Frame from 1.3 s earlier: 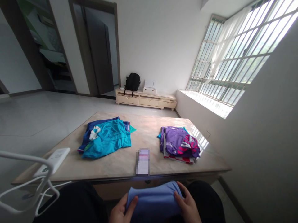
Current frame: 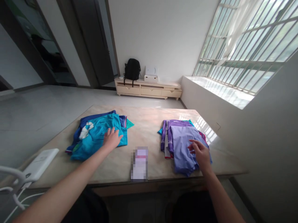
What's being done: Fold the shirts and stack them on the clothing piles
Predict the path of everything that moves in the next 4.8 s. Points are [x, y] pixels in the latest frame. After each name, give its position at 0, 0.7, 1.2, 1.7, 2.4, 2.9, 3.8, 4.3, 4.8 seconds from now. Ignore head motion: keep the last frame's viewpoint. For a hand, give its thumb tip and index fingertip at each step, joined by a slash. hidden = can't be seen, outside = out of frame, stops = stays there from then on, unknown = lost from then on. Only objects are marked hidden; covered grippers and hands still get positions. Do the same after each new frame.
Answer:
turquoise shirt with white print: [99, 136] [102, 138] [81, 212] outside [144, 216] outside outside outside [135, 220]
left hand: [123, 136]/[121, 132] [102, 132]/[100, 132] outside outside outside outside/[151, 215] [116, 218]/[121, 218] unknown
right hand: [192, 144]/[189, 143] [171, 149]/[169, 149] unknown

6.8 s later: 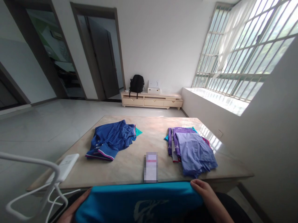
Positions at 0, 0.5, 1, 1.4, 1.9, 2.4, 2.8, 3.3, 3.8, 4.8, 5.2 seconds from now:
turquoise shirt with white print: [142, 203] [143, 209] [146, 221] [150, 219] [134, 215] [139, 220] outside [147, 221] [146, 222] [153, 221] [151, 221]
left hand: [91, 191]/[93, 185] [91, 204]/[96, 191] outside/[111, 218] outside [83, 215]/outside outside outside [145, 217]/[144, 219] [149, 218]/[145, 222] outside/[152, 214] outside/[148, 217]
right hand: [190, 182]/[192, 187] [192, 184]/[190, 185] [178, 207]/[181, 202] [166, 207]/[165, 207] [182, 189]/[179, 189] [169, 204]/[169, 206] outside/[151, 219] [155, 218]/[154, 212] [149, 221]/[150, 213] [149, 221]/[145, 204] outside/[146, 215]

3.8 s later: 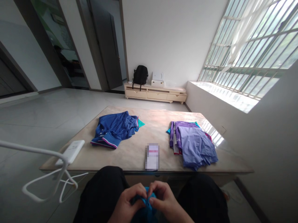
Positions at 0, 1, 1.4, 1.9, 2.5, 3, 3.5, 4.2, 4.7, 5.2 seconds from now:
turquoise shirt with white print: [147, 204] [153, 204] [151, 203] [151, 198] outside outside outside [161, 208] [165, 213] outside
left hand: [149, 201]/[145, 204] [147, 213]/[151, 198] [143, 205]/[148, 200] unknown
right hand: [149, 203]/[150, 197] [148, 203]/[146, 189] [145, 208]/[146, 198] [166, 194]/[161, 194] [165, 200]/[162, 196] outside/[149, 221] outside/[151, 213] [202, 203]/[183, 190] [198, 213]/[189, 207] outside

